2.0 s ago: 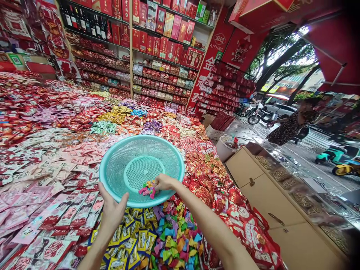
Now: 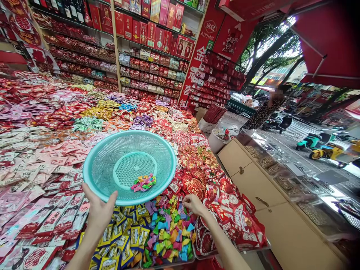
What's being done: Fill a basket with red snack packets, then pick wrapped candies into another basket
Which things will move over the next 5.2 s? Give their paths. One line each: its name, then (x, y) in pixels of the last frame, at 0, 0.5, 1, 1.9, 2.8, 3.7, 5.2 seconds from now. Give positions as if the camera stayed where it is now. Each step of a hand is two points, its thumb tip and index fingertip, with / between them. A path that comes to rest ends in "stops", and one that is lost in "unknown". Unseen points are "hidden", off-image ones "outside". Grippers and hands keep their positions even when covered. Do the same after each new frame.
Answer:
pink wrapped candy: hidden (185, 200) (166, 176) hidden hidden hidden hidden
yellow wrapped candy: hidden hidden hidden hidden hidden (178, 195) (148, 174)
right hand: (184, 203)/(183, 207) (187, 197)/(187, 200) (167, 172)/(167, 173) (180, 176)/(181, 179) (171, 197)/(177, 198) (178, 191)/(182, 195) (174, 194)/(178, 194)

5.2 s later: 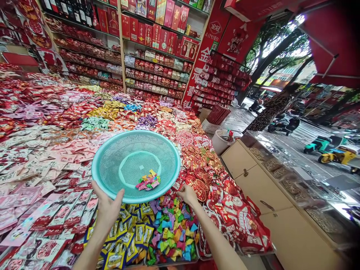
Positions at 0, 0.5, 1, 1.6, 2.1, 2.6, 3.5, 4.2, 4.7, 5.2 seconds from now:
turquoise plastic mesh basket: (136, 167) (136, 166) (136, 167) (136, 166) (136, 167) (136, 167) (79, 169) (78, 171) (76, 176) (90, 173)
yellow wrapped candy: (152, 173) (152, 173) (152, 173) (152, 173) (152, 173) (152, 173) (120, 168) (120, 169) (119, 172) (127, 172)
orange wrapped candy: hidden hidden hidden (178, 190) (162, 176) hidden hidden hidden hidden hidden
left hand: (124, 187)/(90, 182) (125, 189)/(91, 181) (124, 186)/(91, 181) (125, 187)/(91, 181) (124, 187)/(91, 181) (125, 189)/(105, 183) (74, 205)/(75, 190) (71, 209)/(74, 192) (74, 214)/(75, 201) (84, 207)/(86, 192)
right hand: (177, 193)/(181, 194) (167, 199)/(168, 198) (165, 198)/(166, 200) (180, 189)/(182, 193) (165, 174)/(168, 175) (161, 163)/(162, 160) (164, 192)/(160, 184) (168, 191)/(165, 184) (170, 186)/(171, 183) (170, 196)/(172, 191)

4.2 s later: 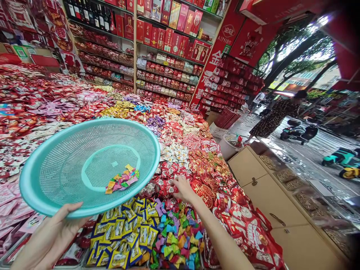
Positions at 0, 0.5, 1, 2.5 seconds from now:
turquoise plastic mesh basket: (91, 167) (89, 172) (101, 170) (105, 170)
yellow wrapped candy: (129, 168) (128, 171) (136, 172) (137, 173)
left hand: (84, 204)/(87, 188) (86, 208)/(87, 195) (95, 203)/(97, 188) (98, 202)/(101, 189)
right hand: (174, 194)/(171, 186) (176, 189)/(177, 186) (176, 198)/(178, 194) (180, 192)/(181, 184)

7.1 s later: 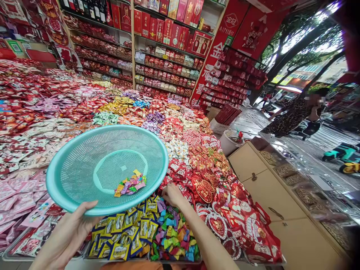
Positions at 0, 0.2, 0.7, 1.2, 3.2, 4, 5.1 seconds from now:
turquoise plastic mesh basket: (107, 170) (107, 170) (108, 171) (123, 172) (110, 170) (115, 171) (125, 171)
yellow wrapped candy: (137, 173) (137, 173) (138, 174) (147, 177) (140, 174) (144, 175) (149, 176)
blue wrapped candy: hidden hidden (167, 197) (174, 177) (132, 183) (136, 184) hidden
left hand: (99, 202)/(99, 198) (99, 202)/(99, 199) (102, 203)/(102, 195) (113, 202)/(111, 201) (103, 203)/(103, 191) (108, 202)/(107, 197) (115, 199)/(114, 195)
right hand: (166, 196)/(162, 198) (166, 196)/(162, 198) (171, 192)/(170, 194) (180, 174)/(179, 176) (174, 209)/(171, 199) (191, 216)/(188, 214) (190, 212)/(193, 219)

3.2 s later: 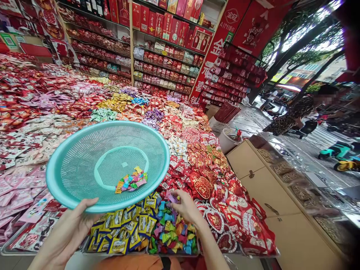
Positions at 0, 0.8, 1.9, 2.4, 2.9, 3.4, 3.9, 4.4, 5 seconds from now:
turquoise plastic mesh basket: (108, 167) (114, 168) (123, 167) (135, 169) (139, 172) (127, 166) (127, 167) (128, 168) (132, 169)
yellow wrapped candy: (138, 170) (142, 172) (147, 172) (154, 174) (157, 177) (151, 172) (150, 174) (151, 174) (153, 175)
light purple wrapped candy: hidden (184, 215) (183, 215) (179, 187) (157, 187) hidden hidden hidden hidden
purple wrapped candy: hidden hidden hidden hidden hidden hidden hidden (175, 213) (177, 187)
left hand: (101, 198)/(101, 187) (106, 198)/(105, 193) (114, 194)/(113, 190) (123, 198)/(121, 187) (125, 200)/(122, 197) (116, 196)/(118, 186) (117, 198)/(117, 189) (117, 197)/(117, 191) (119, 197)/(120, 191)
right hand: (172, 205)/(170, 195) (189, 212)/(186, 210) (188, 207)/(191, 215) (184, 182)/(184, 188) (161, 179)/(161, 185) (179, 215)/(179, 205) (176, 217)/(177, 207) (178, 210)/(179, 213) (187, 187)/(186, 189)

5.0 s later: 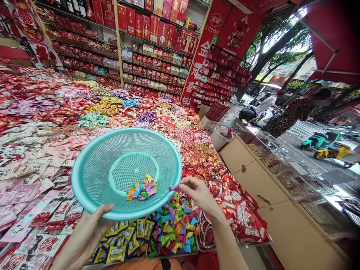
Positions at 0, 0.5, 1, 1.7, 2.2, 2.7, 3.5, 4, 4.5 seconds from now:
turquoise plastic mesh basket: (127, 174) (130, 174) (121, 173) (107, 172) (109, 172) (114, 171) (112, 171) (107, 171) (102, 172)
yellow wrapped candy: (148, 178) (151, 178) (145, 177) (136, 174) (137, 175) (140, 175) (140, 174) (136, 174) (132, 174)
purple wrapped candy: (173, 187) (154, 188) hidden hidden hidden hidden hidden hidden hidden
dark pink wrapped candy: hidden hidden hidden hidden (166, 198) (178, 179) hidden hidden hidden
right hand: (182, 187)/(182, 189) (160, 183)/(158, 186) (173, 187)/(172, 187) (163, 199)/(163, 191) (166, 196)/(165, 198) (181, 175)/(179, 178) (179, 173)/(177, 171) (158, 200)/(156, 201) (159, 201)/(158, 203)

